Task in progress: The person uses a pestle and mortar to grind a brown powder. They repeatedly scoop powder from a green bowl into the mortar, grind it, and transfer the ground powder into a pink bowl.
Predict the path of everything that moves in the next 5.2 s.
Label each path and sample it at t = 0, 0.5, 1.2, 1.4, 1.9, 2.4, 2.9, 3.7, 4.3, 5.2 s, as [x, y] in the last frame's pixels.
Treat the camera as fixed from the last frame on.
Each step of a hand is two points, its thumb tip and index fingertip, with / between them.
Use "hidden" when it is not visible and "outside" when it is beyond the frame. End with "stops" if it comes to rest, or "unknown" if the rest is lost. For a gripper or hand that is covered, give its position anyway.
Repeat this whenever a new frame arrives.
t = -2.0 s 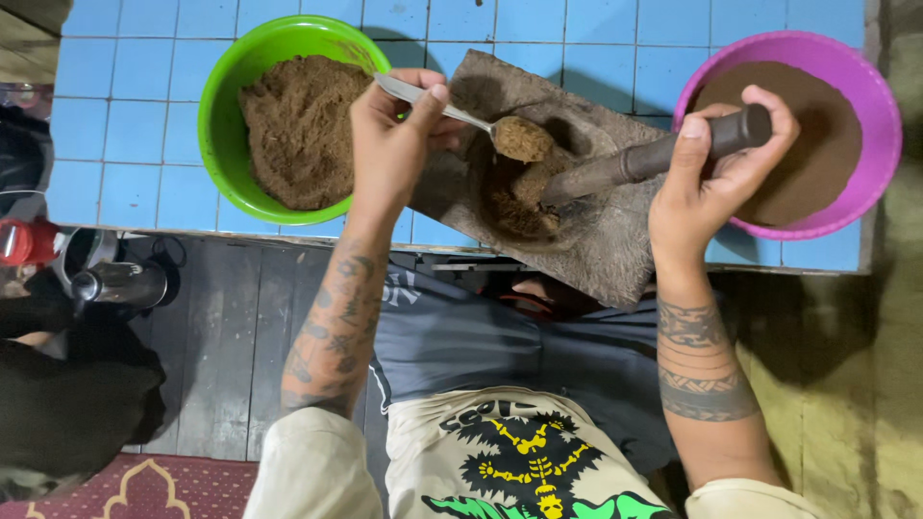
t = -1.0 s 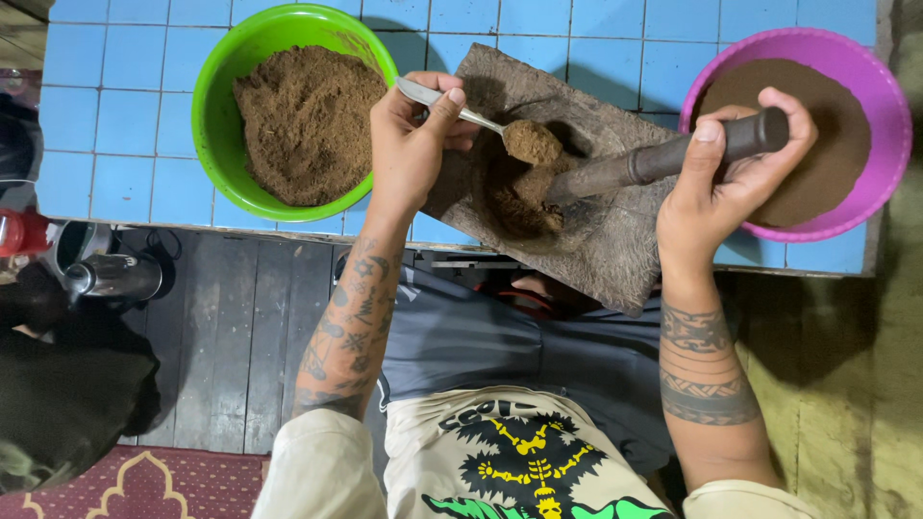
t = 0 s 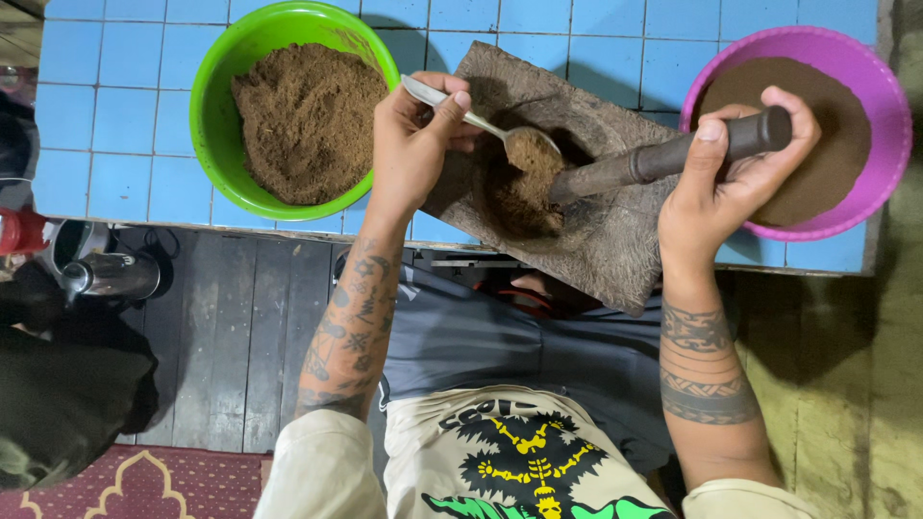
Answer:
metal spoon: [480, 123] [478, 120] [479, 124] [477, 120] [472, 113] [470, 113] [286, 118] [289, 145] [275, 127] [347, 110]
left hand: [466, 96]/[464, 92] [461, 92]/[460, 92] [465, 97]/[464, 97] [460, 93]/[460, 93] [451, 93]/[450, 89] [440, 94]/[444, 85] [247, 103]/[253, 108] [285, 126]/[287, 127] [241, 110]/[243, 111] [316, 83]/[313, 81]

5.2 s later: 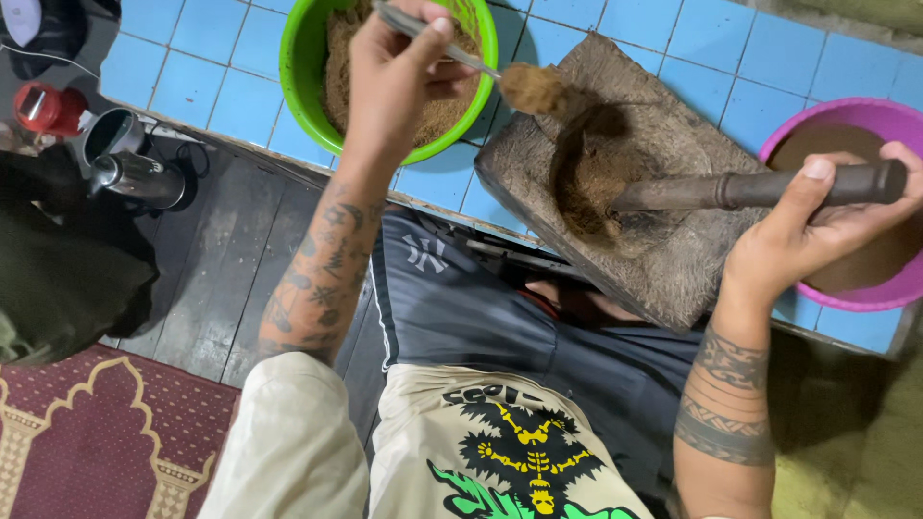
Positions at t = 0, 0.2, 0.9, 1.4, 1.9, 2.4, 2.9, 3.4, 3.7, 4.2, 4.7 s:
metal spoon: [469, 61] [537, 84] [593, 121] [593, 127] [594, 135] [591, 118] [593, 117] [597, 110] [612, 131] [586, 130] [621, 128]
dark wooden pestle: [754, 190] [761, 188] [770, 186] [776, 186] [774, 187] [774, 186] [774, 186] [782, 188] [792, 188] [768, 183] [772, 190]
left hand: [448, 25]/[446, 23] [520, 46]/[518, 46] [582, 89]/[577, 86] [584, 92]/[581, 90] [590, 102]/[587, 102] [580, 90]/[574, 84] [581, 90]/[578, 86] [582, 87]/[582, 84] [601, 107]/[601, 106] [614, 131]/[617, 133] [607, 116]/[617, 122]

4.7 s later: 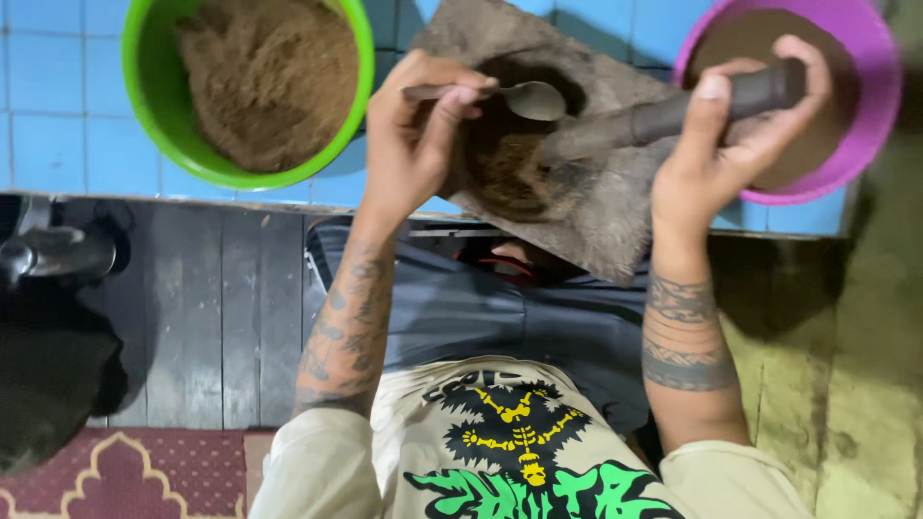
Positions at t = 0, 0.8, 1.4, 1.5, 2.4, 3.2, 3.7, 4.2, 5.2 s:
metal spoon: [487, 92] [550, 44] [604, 45] [601, 47] [619, 95] [611, 115] [605, 120] [567, 130] [577, 147]
dark wooden pestle: [669, 118] [614, 140] [580, 130] [576, 131] [520, 192] [553, 224] [541, 241] [547, 235] [592, 247]
left hand: [466, 84]/[483, 86] [576, 31]/[564, 19] [584, 195]/[556, 94] [565, 141]/[556, 98] [498, 179]/[495, 210] [554, 228]/[467, 265] [560, 279]/[480, 318] [584, 283]/[498, 323] [631, 322]/[543, 350]
right hand: [721, 77]/[787, 54] [608, 156]/[614, 83] [552, 174]/[567, 67] [547, 179]/[566, 67] [602, 109]/[650, 90] [628, 82]/[607, 92] [603, 103]/[600, 99] [579, 134]/[565, 127] [587, 128]/[567, 143]

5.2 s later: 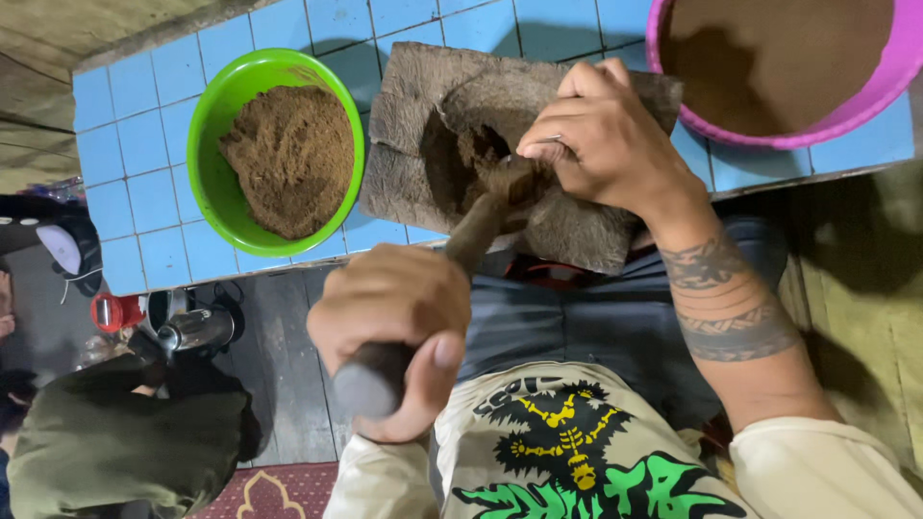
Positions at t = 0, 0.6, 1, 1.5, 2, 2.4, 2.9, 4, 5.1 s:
metal spoon: [528, 159] [529, 155] [520, 149] [530, 150] [524, 164] [535, 137] [530, 136] [528, 143] [531, 151]
dark wooden pestle: [447, 274] [421, 261] [427, 286] [445, 270] [476, 273] [468, 243] [445, 242] [433, 255] [429, 295]
left hand: [462, 335]/[439, 365] [402, 284]/[387, 323] [430, 348]/[432, 379] [453, 311]/[434, 351] [495, 328]/[467, 356] [478, 235]/[465, 284] [456, 235]/[442, 282] [456, 272]/[433, 318] [439, 374]/[432, 389]
right hand: [523, 143]/[524, 156] [519, 149]/[531, 153] [531, 142]/[524, 151] [538, 139]/[548, 157] [528, 166]/[513, 172] [549, 142]/[545, 150] [528, 144]/[527, 132] [530, 139]/[532, 147] [521, 138]/[528, 143]

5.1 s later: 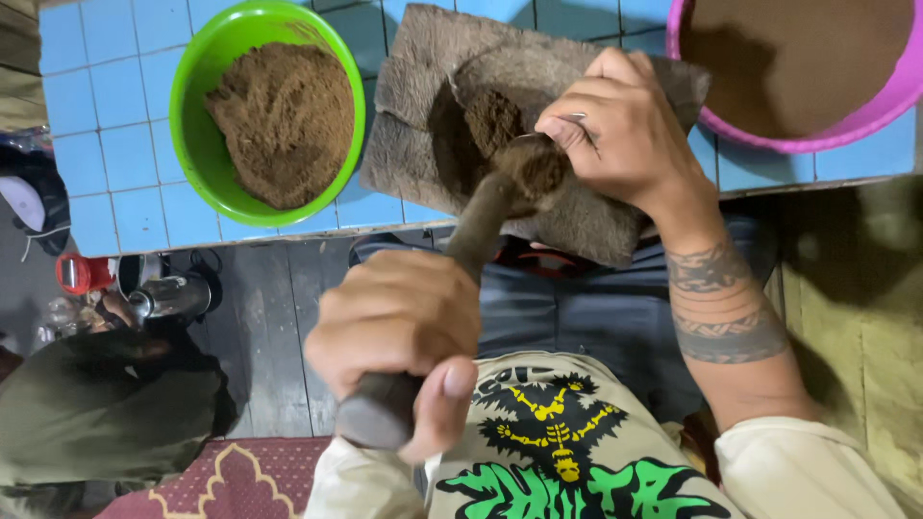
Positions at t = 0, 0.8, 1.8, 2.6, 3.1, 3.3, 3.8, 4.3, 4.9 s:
metal spoon: [545, 136] [537, 123] [538, 122] [540, 107] [549, 103] [536, 124] [535, 144] [540, 130] [539, 140]
dark wooden pestle: [454, 281] [473, 217] [457, 230] [463, 220] [466, 215] [451, 220] [478, 219] [470, 220] [450, 249]
left hand: [470, 368]/[449, 381] [497, 226]/[472, 278] [501, 245]/[482, 287] [493, 229]/[467, 268] [502, 232]/[483, 275] [475, 230]/[458, 274] [516, 239]/[495, 281] [506, 237]/[483, 280] [484, 308]/[464, 343]
right hand: [537, 121]/[542, 127] [552, 119]/[556, 140] [538, 127]/[541, 127] [537, 114]/[535, 108] [551, 110]/[547, 101] [538, 127]/[544, 134] [540, 155]/[515, 141] [559, 128]/[536, 134] [536, 131]/[540, 143]

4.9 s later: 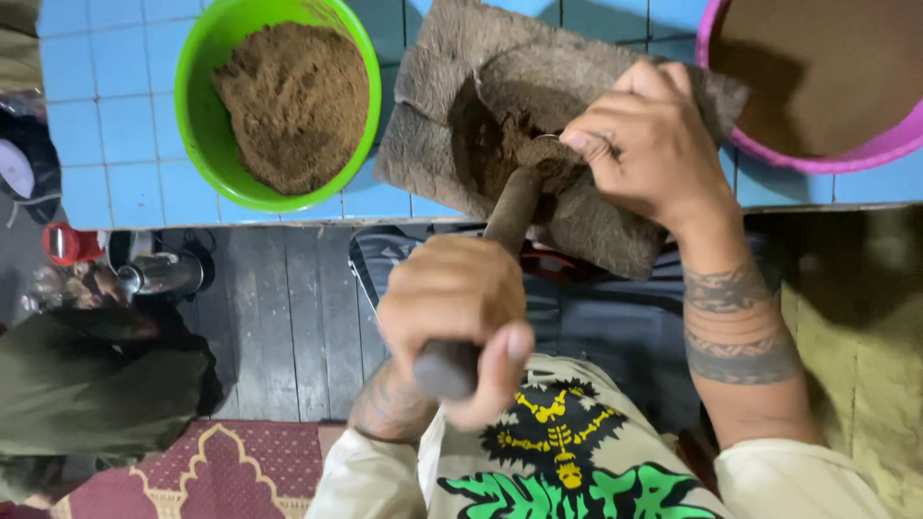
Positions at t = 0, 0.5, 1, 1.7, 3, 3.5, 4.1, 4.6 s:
metal spoon: [568, 141] [574, 140] [566, 135] [577, 141] [567, 127] [583, 112] [567, 127] [572, 133]
dark wooden pestle: [492, 257] [491, 254] [509, 260] [508, 273] [502, 218] [503, 218] [505, 236] [508, 245]
left hand: [530, 324]/[496, 355] [532, 312]/[490, 344] [560, 330]/[509, 359] [559, 346]/[506, 375] [530, 232]/[488, 275] [532, 233]/[497, 269] [556, 279]/[509, 316] [556, 288]/[514, 320]
right hand: [567, 132]/[568, 144] [571, 125]/[585, 144] [592, 135]/[576, 152] [564, 129]/[571, 135] [559, 123]/[564, 122] [571, 108]/[575, 101] [566, 124]/[558, 128] [563, 125]/[558, 130]

